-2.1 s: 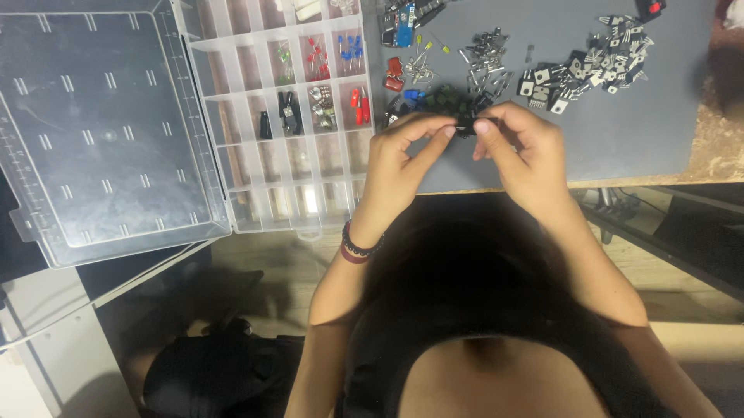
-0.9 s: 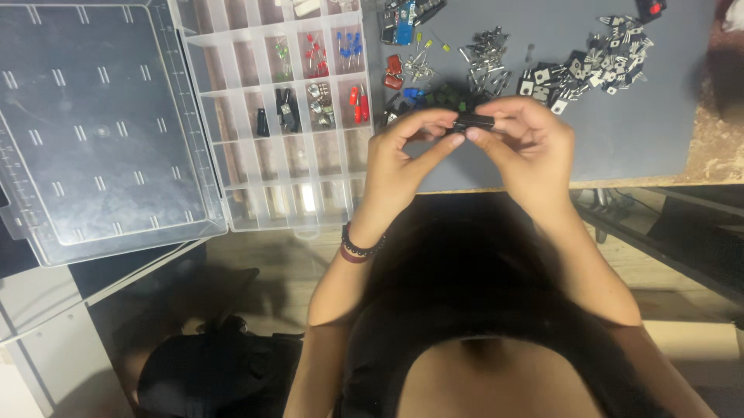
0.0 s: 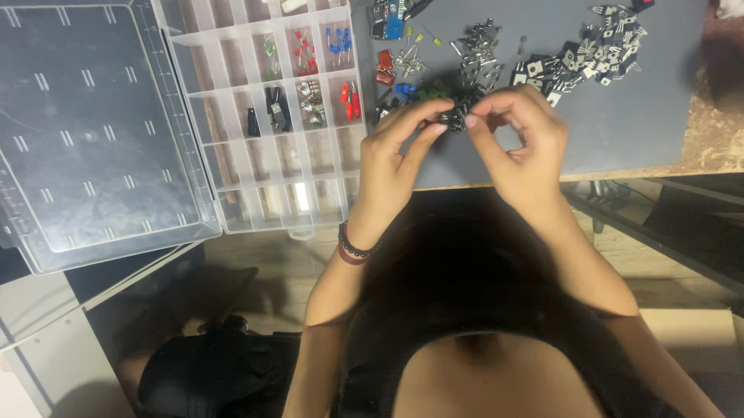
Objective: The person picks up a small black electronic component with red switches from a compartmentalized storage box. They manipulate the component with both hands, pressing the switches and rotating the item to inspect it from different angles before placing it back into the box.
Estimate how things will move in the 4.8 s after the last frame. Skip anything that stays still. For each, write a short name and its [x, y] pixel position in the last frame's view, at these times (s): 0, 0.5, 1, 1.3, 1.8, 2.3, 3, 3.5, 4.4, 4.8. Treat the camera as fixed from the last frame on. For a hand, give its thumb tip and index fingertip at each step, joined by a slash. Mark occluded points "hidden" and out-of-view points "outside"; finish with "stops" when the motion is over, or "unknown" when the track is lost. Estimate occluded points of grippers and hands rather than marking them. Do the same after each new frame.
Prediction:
small black connector: [457, 117] [460, 132] [459, 133] [460, 125] [458, 135] [459, 128] [455, 130] [451, 127] [455, 129] [458, 130]
left hand: [442, 125]/[450, 101] [451, 134]/[471, 118] [454, 139]/[457, 110] [463, 146]/[457, 109] [453, 143]/[463, 119] [453, 140]/[456, 118] [453, 142]/[456, 119] [430, 131]/[444, 113] [438, 136]/[451, 116] [441, 132]/[454, 125]
right hand: [475, 112]/[478, 109] [466, 126]/[467, 124] [465, 126]/[468, 130] [468, 123]/[469, 129] [471, 130]/[464, 131] [470, 123]/[462, 123] [459, 128]/[463, 112] [469, 124]/[463, 120] [475, 118]/[468, 105] [476, 122]/[469, 121]

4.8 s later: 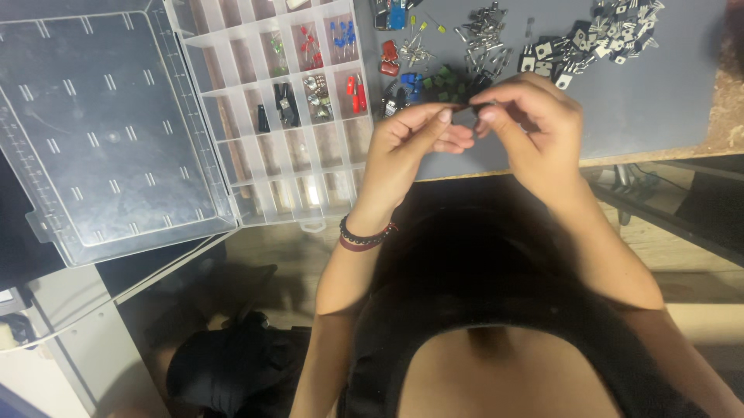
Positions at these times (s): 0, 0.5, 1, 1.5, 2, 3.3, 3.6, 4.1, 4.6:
left hand: [447, 117]/[461, 110] [453, 123]/[450, 108] [451, 134]/[446, 120] [452, 126]/[448, 115] [433, 114]/[442, 109] [458, 125]/[468, 113] [455, 123]/[462, 106] [443, 115]/[449, 110] [451, 108]/[447, 92]
right hand: [482, 104]/[475, 104] [479, 95]/[488, 119] [461, 119]/[470, 99] [463, 126]/[471, 94] [474, 129]/[470, 102] [471, 123]/[454, 88] [476, 117]/[457, 86] [471, 118]/[476, 95] [486, 93]/[479, 88]

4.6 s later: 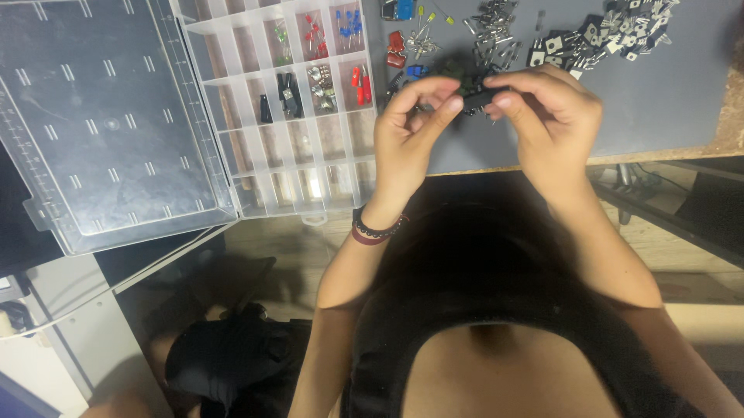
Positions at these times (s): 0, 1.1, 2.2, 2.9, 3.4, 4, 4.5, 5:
small black connector: [480, 99] [477, 91] [492, 96] [469, 102] [432, 113] [421, 124] [426, 137] [404, 136]
left hand: [459, 103]/[455, 86] [454, 98]/[458, 97] [468, 106]/[480, 109] [450, 108]/[453, 93] [428, 124]/[431, 97] [417, 142]/[408, 120] [420, 157]/[415, 134] [406, 160]/[389, 120]
right hand: [495, 87]/[488, 83] [498, 81]/[481, 103] [477, 115]/[507, 77] [456, 115]/[465, 91] [450, 119]/[429, 111] [437, 120]/[439, 115] [436, 140]/[437, 124] [419, 150]/[416, 126]

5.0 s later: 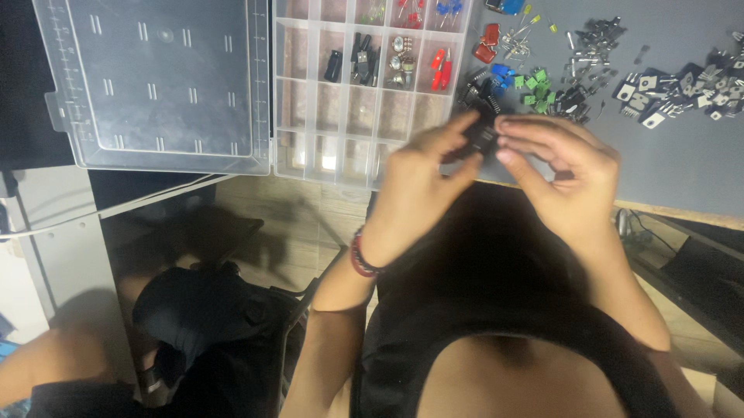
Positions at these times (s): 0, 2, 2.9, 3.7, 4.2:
small black connector: [481, 136] [337, 54] stops
left hand: [476, 160]/[473, 115] [447, 88]/[447, 84] [532, 130]/[547, 107] [529, 130]/[542, 104] [536, 131]/[543, 102]

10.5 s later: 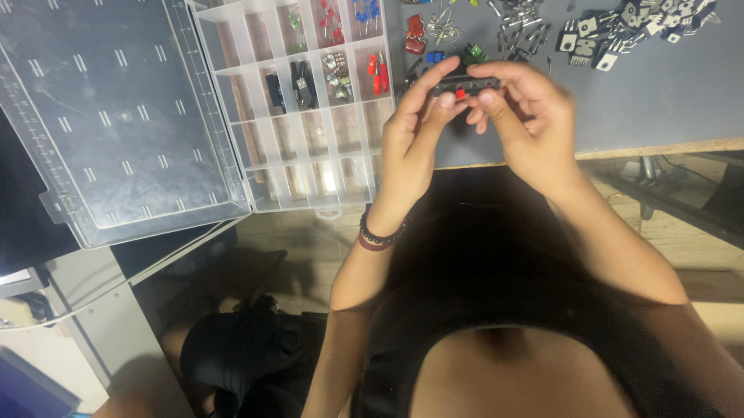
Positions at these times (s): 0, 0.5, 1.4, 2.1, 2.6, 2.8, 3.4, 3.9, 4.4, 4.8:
black terminal strip with red switches: [466, 87] [468, 90] [469, 91] [464, 93] [466, 97] [467, 98] [471, 102] [472, 106] [477, 109] [473, 103]
left hand: [452, 99]/[454, 61] [451, 102]/[456, 70] [467, 104]/[463, 72] [459, 109]/[460, 74] [456, 110]/[458, 88] [463, 114]/[458, 79] [466, 114]/[462, 94] [463, 119]/[457, 97] [467, 122]/[463, 108] [467, 120]/[454, 88]
right hand: [480, 91]/[473, 72] [474, 97]/[471, 74] [485, 95]/[473, 78] [474, 108]/[470, 79] [474, 105]/[480, 82] [475, 107]/[484, 87] [483, 105]/[490, 87] [478, 113]/[482, 91] [484, 110]/[486, 97] [476, 116]/[499, 71]

